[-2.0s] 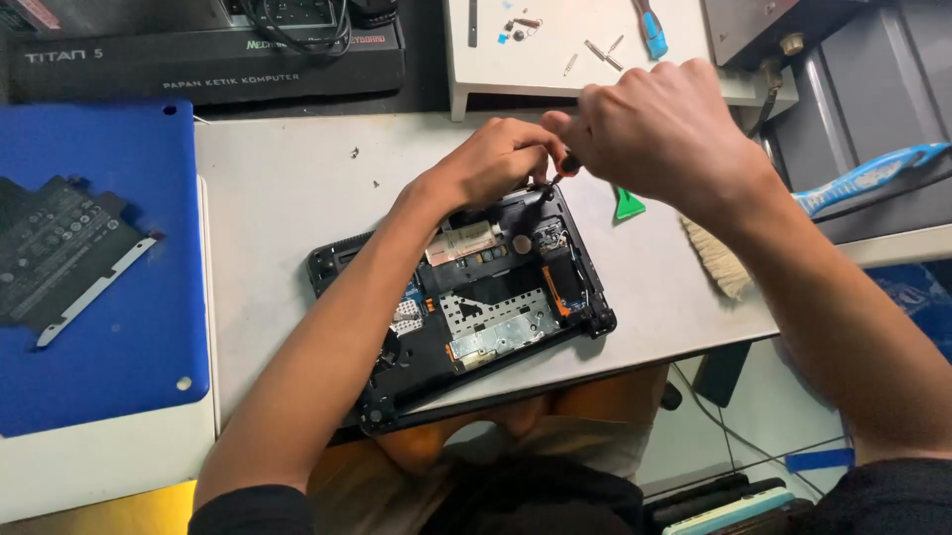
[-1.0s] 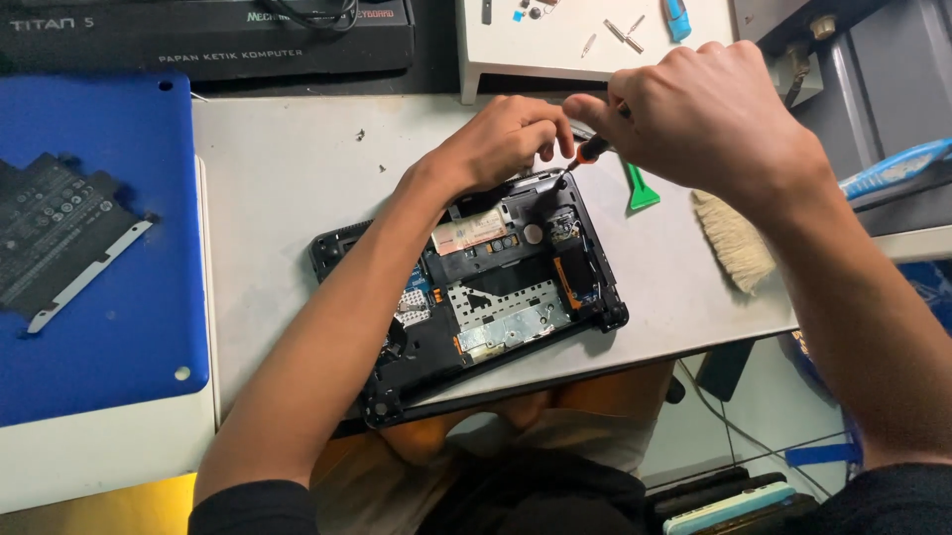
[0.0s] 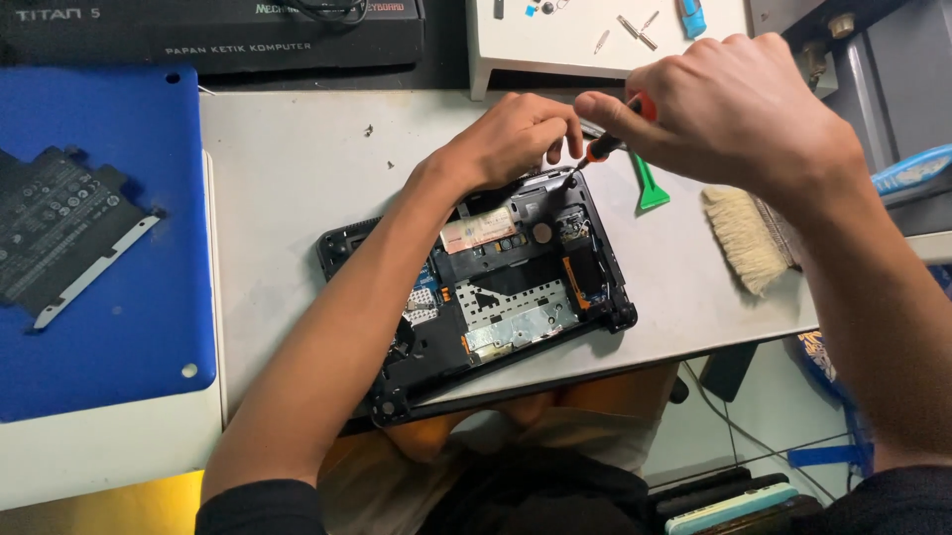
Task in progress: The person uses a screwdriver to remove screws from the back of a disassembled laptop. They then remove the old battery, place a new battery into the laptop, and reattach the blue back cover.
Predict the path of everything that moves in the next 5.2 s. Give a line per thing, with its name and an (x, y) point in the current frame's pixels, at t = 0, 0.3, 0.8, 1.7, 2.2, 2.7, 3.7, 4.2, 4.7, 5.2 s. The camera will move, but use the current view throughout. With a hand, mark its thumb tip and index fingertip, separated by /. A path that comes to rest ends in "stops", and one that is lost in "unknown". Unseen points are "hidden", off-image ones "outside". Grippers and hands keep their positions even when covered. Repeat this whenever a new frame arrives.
orange and black screwdriver: (613, 137) (611, 141) (618, 135) (616, 126) (491, 141) (477, 153) (536, 129) (536, 138) (698, 168) (727, 279)
tiny dark screw: (390, 165) (390, 165) (390, 165) (390, 165) (390, 165) (398, 165) (449, 139) (456, 154) (616, 202) (662, 325)
left hand: (560, 128)/(576, 164) (564, 124)/(575, 160) (564, 125)/(577, 159) (550, 75)/(564, 97) (382, 76)/(379, 100) (383, 88)/(386, 113) (446, 143)/(450, 137) (470, 165)/(472, 134) (609, 357)/(608, 248) (623, 342)/(637, 279)
right hand: (583, 103)/(680, 147) (573, 116)/(672, 142) (599, 136)/(623, 97) (592, 154)/(615, 108) (467, 142)/(487, 134) (461, 157)/(476, 145) (516, 127)/(534, 120) (514, 144)/(532, 129) (670, 165)/(685, 163) (689, 290)/(714, 276)

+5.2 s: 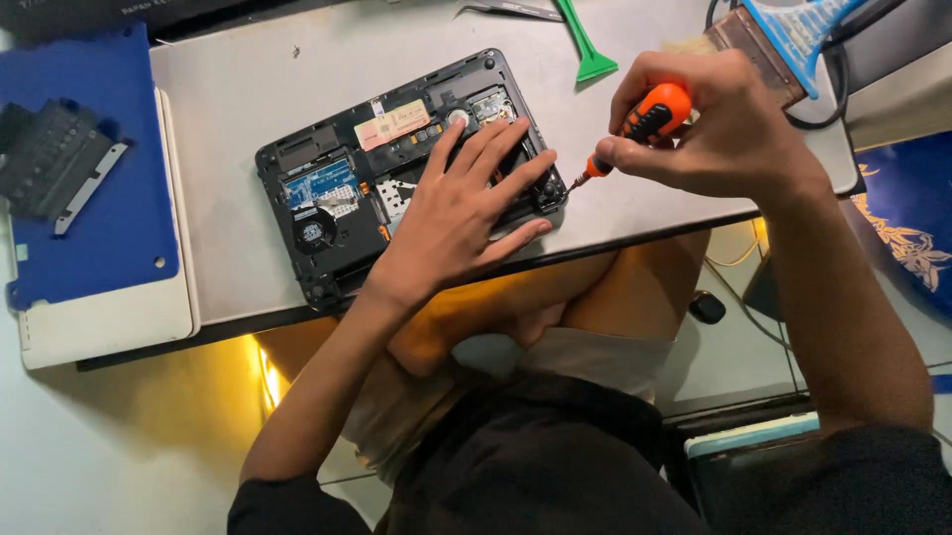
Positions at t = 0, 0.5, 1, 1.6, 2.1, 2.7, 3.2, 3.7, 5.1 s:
orange and black screwdriver: (637, 131) (622, 134) (594, 136) (599, 131) (585, 142) (577, 128) stops
left hand: (550, 224)/(556, 154) (547, 221)/(555, 153) (533, 171)/(550, 150) (588, 198)/(579, 173) (576, 195)/(582, 193) (582, 179)/(574, 185) (590, 194)/(584, 194) (582, 183)/(590, 188) (592, 201)/(575, 197)
right hand: (597, 151)/(622, 130) (586, 164)/(605, 130) (571, 170)/(593, 122) (546, 144)/(648, 157) (549, 169)/(582, 125) (519, 163)/(571, 91) (528, 127)/(625, 133) (528, 164)/(552, 91) (544, 125)/(602, 103)

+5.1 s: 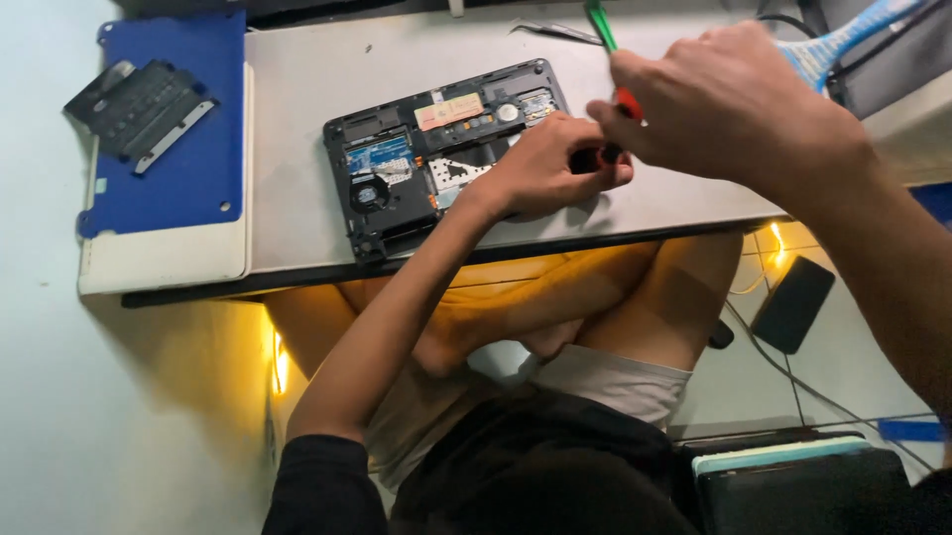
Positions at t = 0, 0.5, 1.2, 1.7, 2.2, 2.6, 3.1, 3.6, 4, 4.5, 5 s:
orange and black screwdriver: (625, 110) (624, 111) (621, 140) (629, 118) (632, 131) (631, 123) (627, 124) (620, 34) (448, 19) (435, 39) (440, 39)
left hand: (633, 172)/(613, 178) (622, 170)/(606, 171) (613, 157)/(625, 165) (610, 180)/(624, 172) (620, 174)/(621, 178) (620, 177)/(638, 172) (607, 184)/(618, 178) (462, 115)/(469, 102) (358, 91)/(343, 100) stops
right hand: (597, 102)/(648, 90) (574, 136)/(616, 92) (599, 91)/(664, 129) (582, 135)/(660, 112) (597, 118)/(666, 111) (580, 151)/(636, 111) (605, 153)/(645, 131) (583, 62)/(600, 40) (437, 30)/(436, 19) (425, 47)/(424, 36) (430, 47)/(429, 40)

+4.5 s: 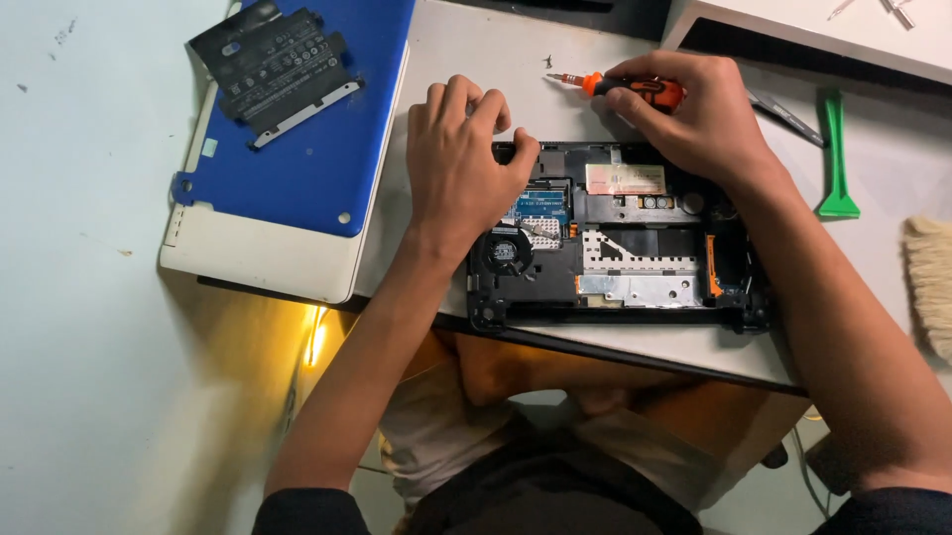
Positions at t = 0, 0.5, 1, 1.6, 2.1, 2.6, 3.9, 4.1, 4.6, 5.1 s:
orange and black screwdriver: (628, 89) (636, 94) (629, 111) (630, 115) (632, 114) (633, 112) (617, 227) (549, 278) (525, 292) (501, 337)
tiny dark screw: (549, 61) (548, 83) (535, 115) (536, 128) (542, 124) (541, 122) (533, 289) (487, 341) (473, 343) hidden
left hand: (521, 132)/(500, 133) (515, 129)/(502, 132) (526, 110)/(530, 117) (531, 117)/(533, 126) (515, 119)/(530, 108) (534, 126)/(542, 124) (480, 296)/(498, 262) (473, 344)/(472, 316) stops
right hand: (613, 96)/(613, 79) (622, 101)/(620, 88) (613, 122)/(607, 107) (612, 126)/(605, 110) (617, 121)/(609, 110) (619, 121)/(607, 110) (606, 239)/(602, 218) (535, 301)/(525, 274) (509, 307)/(506, 288) (475, 353)/(475, 333)

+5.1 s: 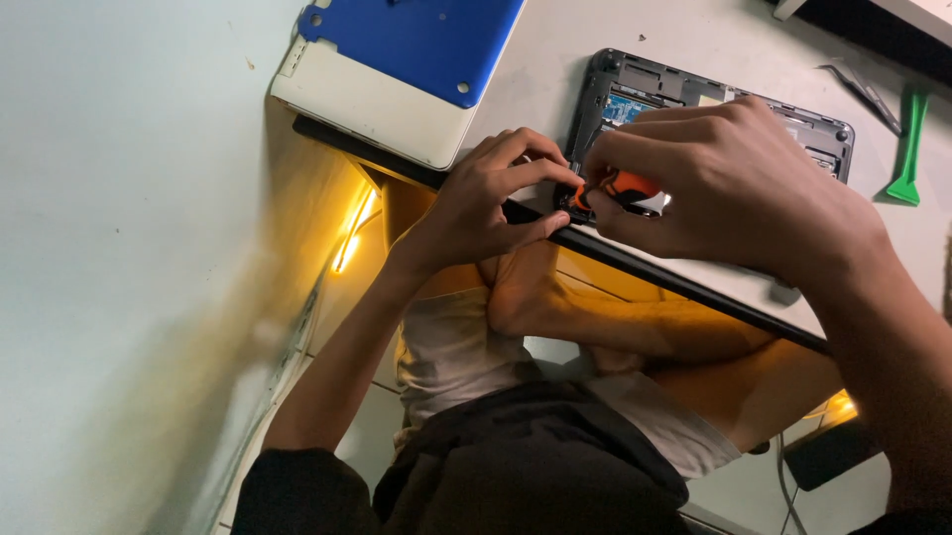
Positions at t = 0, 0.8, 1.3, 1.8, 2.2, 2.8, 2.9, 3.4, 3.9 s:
orange and black screwdriver: (620, 186) (589, 136) (586, 158) (598, 148) (607, 141) (607, 140) (606, 147) stops
left hand: (566, 214)/(576, 186) (597, 210)/(573, 160) (584, 194)/(580, 171) (587, 186)/(592, 189) (591, 191)/(591, 158) (590, 193)/(580, 170) (589, 194)/(598, 163) (592, 190)/(586, 165) (586, 185)/(596, 174)
right hand: (590, 196)/(594, 180) (565, 141)/(623, 149) (513, 171)/(617, 161) (566, 141)/(608, 132) (553, 133)/(642, 150) (569, 175)/(584, 90) (551, 142)/(626, 131) (533, 165)/(638, 152) (567, 162)/(621, 140)

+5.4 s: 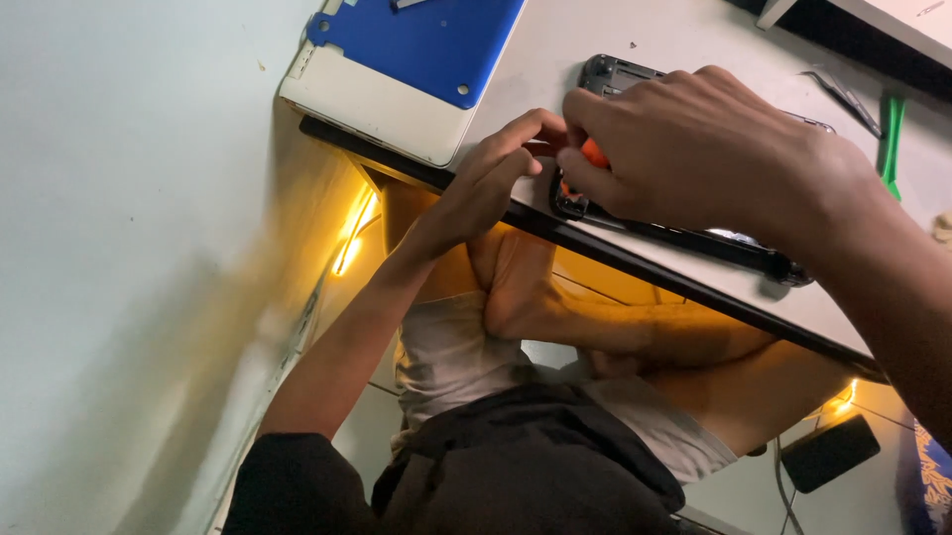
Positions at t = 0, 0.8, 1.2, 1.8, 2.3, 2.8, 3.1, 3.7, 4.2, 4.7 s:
orange and black screwdriver: (592, 155) (568, 175) (592, 170) (725, 55) (739, 54) (748, 56) (747, 53) (751, 46) (751, 50) (772, 71)
tiny dark screw: (632, 45) (632, 45) (632, 45) (632, 45) (657, 40) (666, 44) (667, 45) (671, 38) (670, 44) (682, 79)
left hand: (545, 158)/(570, 149) (535, 146)/(554, 163) (530, 146)/(574, 153) (605, 197)/(621, 123) (637, 23)/(662, 13) (657, 52)/(670, 45) (656, 48)/(667, 47) (666, 38)/(672, 40) (664, 50)/(674, 46) (676, 75)/(677, 80)
right hand: (562, 152)/(612, 162) (562, 188)/(578, 157) (575, 189)/(609, 161) (722, 59)/(711, 51) (736, 57)/(730, 45) (749, 55)/(741, 47) (747, 56)/(740, 47) (750, 53)/(746, 39) (747, 54)/(749, 37) (768, 70)/(781, 59)

